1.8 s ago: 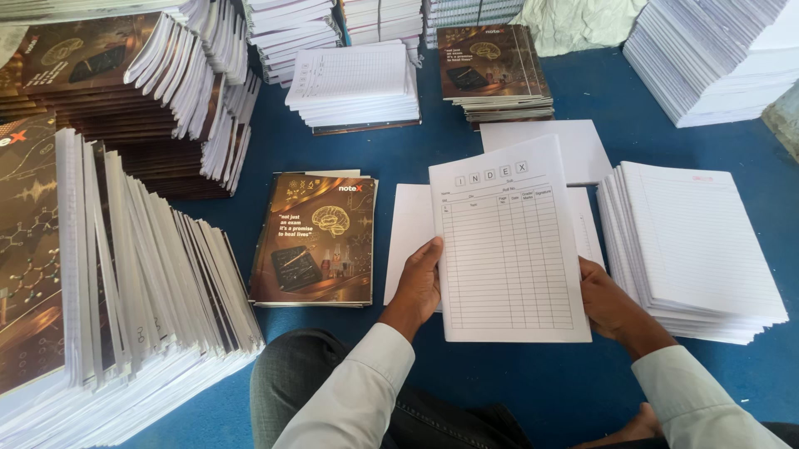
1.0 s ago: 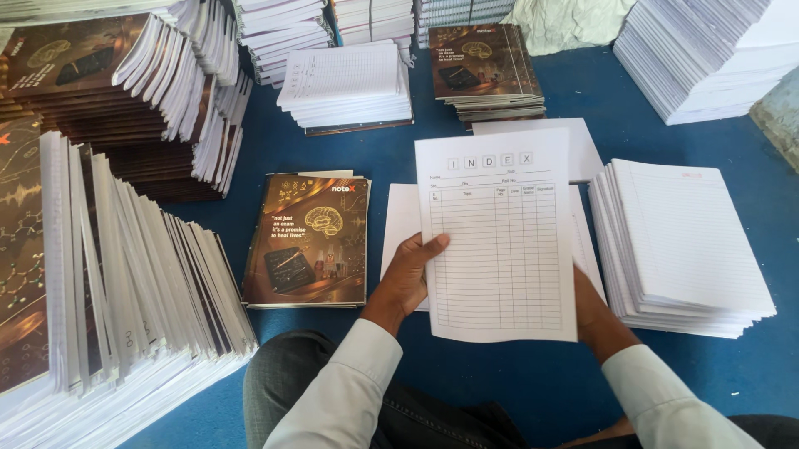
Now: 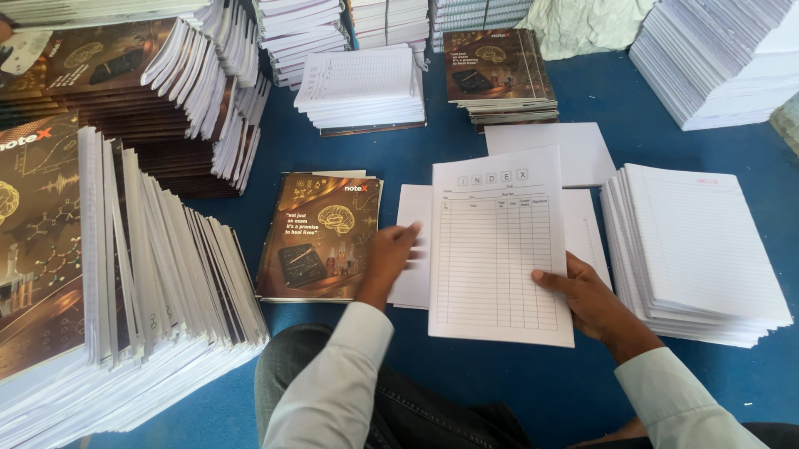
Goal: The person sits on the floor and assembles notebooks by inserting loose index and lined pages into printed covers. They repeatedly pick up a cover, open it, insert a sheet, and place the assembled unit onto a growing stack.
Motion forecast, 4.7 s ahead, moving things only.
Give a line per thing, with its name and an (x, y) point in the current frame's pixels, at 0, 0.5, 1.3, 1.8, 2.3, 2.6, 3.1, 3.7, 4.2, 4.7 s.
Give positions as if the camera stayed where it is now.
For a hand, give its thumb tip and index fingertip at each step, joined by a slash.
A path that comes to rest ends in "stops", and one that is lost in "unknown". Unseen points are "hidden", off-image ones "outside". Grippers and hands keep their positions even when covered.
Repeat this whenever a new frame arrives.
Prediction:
page bundle with index sheet: (499, 247) (505, 249) (507, 251) (506, 245) (526, 234) (534, 233) (569, 189) hidden hidden hidden
brown noteX cover: (321, 236) (326, 236) (336, 231) (416, 232) (449, 232) (447, 232) (484, 236) (489, 235) stops
left hand: (419, 227)/(419, 238) (378, 261)/(369, 256) (375, 233)/(371, 235) (447, 240)/(436, 243) (479, 256)/(473, 228) (444, 256)/(401, 216) (415, 224)/(420, 214) (411, 218)/(422, 206) (412, 217)/(424, 207) (424, 222)/(434, 210)
right hand: (534, 275)/(535, 253) (537, 273)/(537, 255) (539, 272)/(542, 256) (528, 267)/(530, 251) (527, 264)/(528, 247) (529, 264)/(528, 245) (546, 261)/(535, 242) (538, 271)/(527, 266) (538, 272)/(527, 273) (536, 279)/(529, 276)

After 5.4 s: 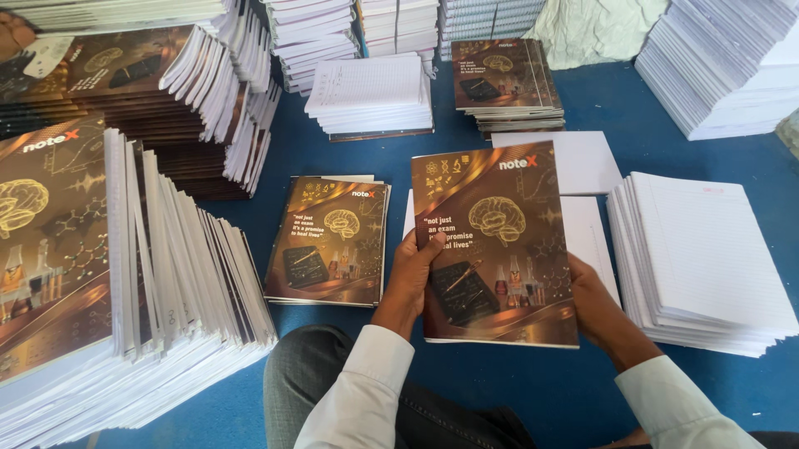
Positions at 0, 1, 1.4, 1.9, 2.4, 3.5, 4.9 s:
brown noteX cover: (494, 244) (409, 156) (93, 139) outside outside outside (41, 234)
left hand: (445, 234)/(446, 226) (384, 240)/(403, 226) (322, 235)/(343, 221) (355, 238)/(369, 246) (359, 239)/(370, 246) (363, 244)/(375, 249) (402, 265)/(402, 272)
right hand: (543, 279)/(534, 260) (493, 244)/(478, 240) (221, 216)/(222, 217) (28, 308)/(41, 309) outside/(26, 331) outside/(96, 316) (412, 332)/(418, 309)

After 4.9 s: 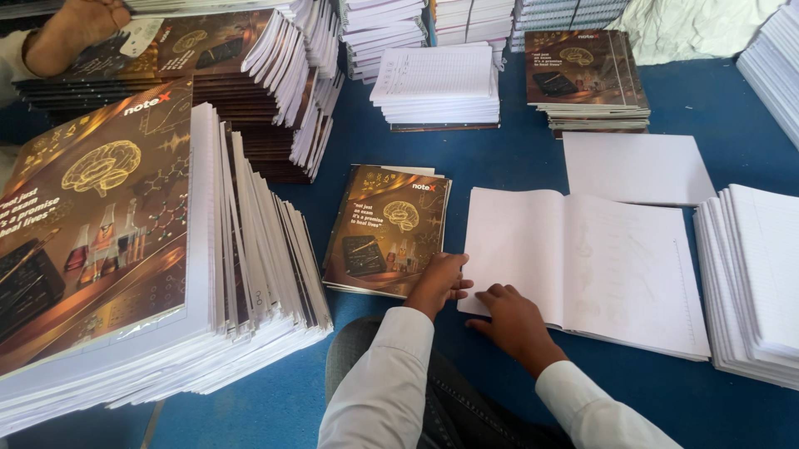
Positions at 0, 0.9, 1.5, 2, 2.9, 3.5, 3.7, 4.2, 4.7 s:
folded white index sheet: (564, 262) (579, 252) (584, 259) (599, 262) (595, 262) (590, 259) (587, 259) (595, 257) (587, 260)
bundle of lined pages: (772, 262) (772, 262) (772, 262) outside outside (782, 266) (789, 230) (644, 242) (645, 242)
left hand: (465, 255)/(463, 262) (487, 236)/(478, 260) (495, 254)/(497, 250) (497, 252)/(501, 247) (493, 241)/(495, 242) (496, 240)/(495, 242) (497, 239)/(498, 240) (515, 242)/(511, 232) (519, 259)/(505, 257)
right hand: (474, 321)/(480, 299) (491, 295)/(499, 300) (657, 271)/(675, 260) (756, 288)/(780, 281) (792, 305)/outside outside outside (663, 278)/(670, 268) (632, 287)/(636, 277)

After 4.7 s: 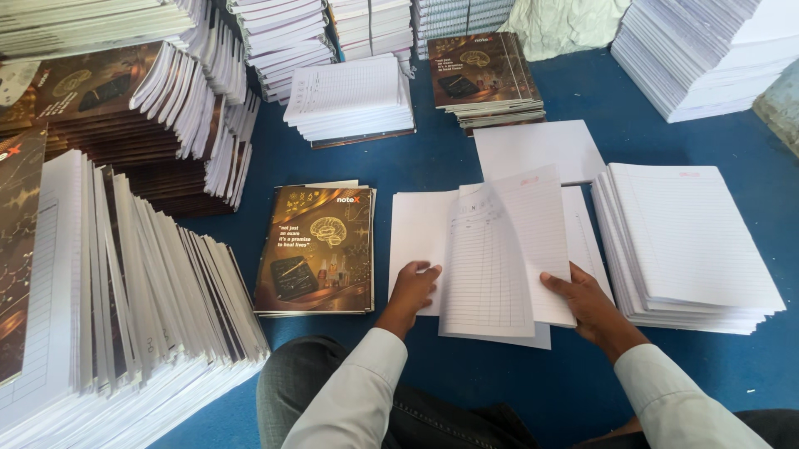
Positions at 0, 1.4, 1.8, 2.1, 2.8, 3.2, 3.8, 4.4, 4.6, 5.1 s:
folded white index sheet: (487, 262) (487, 251) (485, 249) (485, 250) (480, 252) (478, 248) (481, 250) (504, 248) (505, 250) (511, 246)
brown noteX cover: (316, 247) (316, 247) (316, 247) (316, 247) (316, 247) (316, 247) (316, 247) (316, 247) (319, 248) (373, 245)
left hand: (439, 264)/(430, 264) (425, 243)/(441, 247) (422, 240)/(440, 244) (421, 240)/(440, 243) (433, 246)/(440, 249) (439, 241)/(451, 239) (436, 241)/(446, 240) (380, 274)/(337, 252) (377, 285)/(357, 267) (409, 261)/(405, 268)
right hand: (542, 277)/(548, 265) (531, 280)/(526, 260) (532, 281)/(527, 260) (529, 283)/(523, 262) (521, 285)/(510, 273) (545, 251)/(515, 268) (526, 267)/(519, 258) (540, 273)/(543, 252) (541, 273)/(545, 252) (549, 269)/(553, 249)

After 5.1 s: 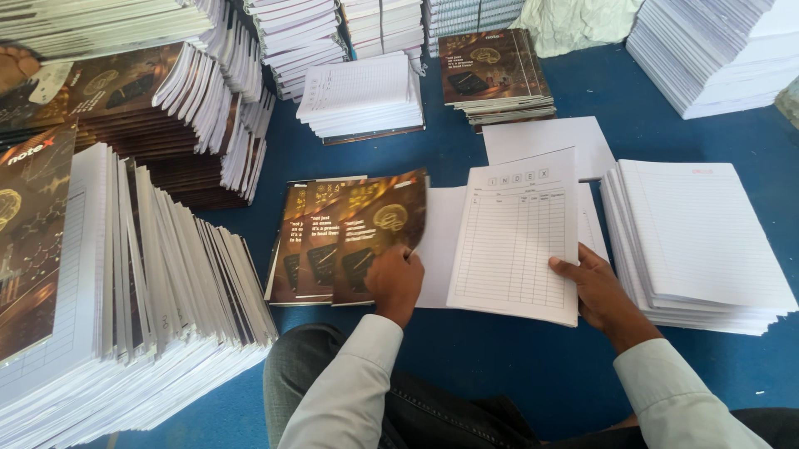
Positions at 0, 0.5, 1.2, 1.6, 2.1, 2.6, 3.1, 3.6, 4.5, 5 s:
folded white index sheet: (516, 239) (548, 224) (536, 246) (544, 236) (562, 215) hidden hidden hidden hidden hidden
brown noteX cover: (380, 238) (403, 237) (465, 238) (471, 235) (486, 220) (495, 223) (500, 226) (499, 226) (492, 220) (475, 217)
brown noteX cover: (325, 239) (348, 235) stops
left hand: (414, 253)/(410, 260) (439, 245)/(432, 263) (508, 270)/(496, 272) (448, 247)/(420, 222) (430, 227)/(440, 224) (434, 227)/(446, 220) (436, 228)/(450, 223) (439, 228)/(452, 223) (440, 232)/(446, 229) (422, 226)/(430, 220)
right hand: (552, 262)/(558, 242) (581, 249)/(586, 231) (536, 269)/(538, 251) (537, 264)/(537, 242) (549, 259)/(540, 235) (548, 262)/(541, 235) (551, 262)/(542, 244) (547, 266)/(536, 251) (557, 252)/(549, 234) (527, 272)/(521, 259)

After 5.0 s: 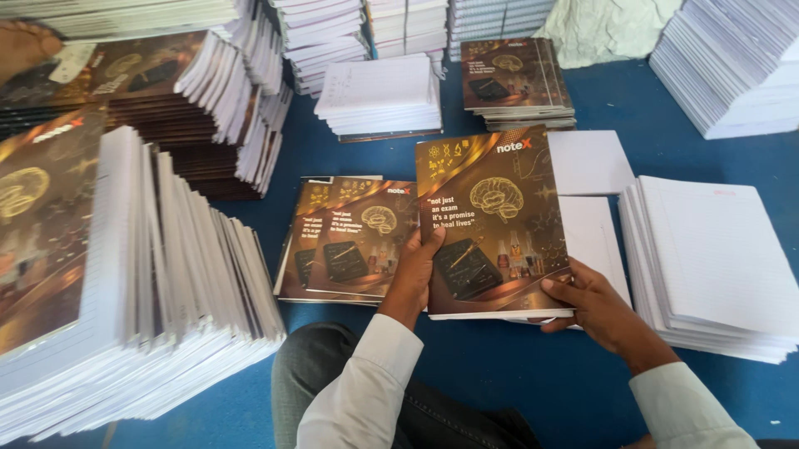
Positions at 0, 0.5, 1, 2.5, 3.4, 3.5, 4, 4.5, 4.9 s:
brown noteX cover: (494, 222) (425, 141) (102, 130) outside stops
brown noteX cover: (366, 236) (328, 247) (336, 278) (374, 232) (337, 239) stops
folded white index sheet: (592, 237) (592, 237) (592, 237) (592, 237) (592, 237) (592, 237) (472, 258) (477, 261) (491, 257)
left hand: (442, 228)/(449, 222) (369, 230)/(394, 240) (361, 234)/(385, 241) (376, 246)/(384, 247) (404, 280)/(390, 261) (399, 276)/(390, 263) (391, 251)/(387, 250) (420, 247)/(414, 272) (419, 265)/(410, 255)
right hand: (546, 280)/(538, 266) (494, 219)/(489, 218) (168, 193)/(176, 188) (130, 242)/(190, 230) (422, 317)/(425, 292) (424, 320)/(426, 295) (433, 298)/(438, 301) (433, 292)/(447, 298) (453, 288)/(464, 290)

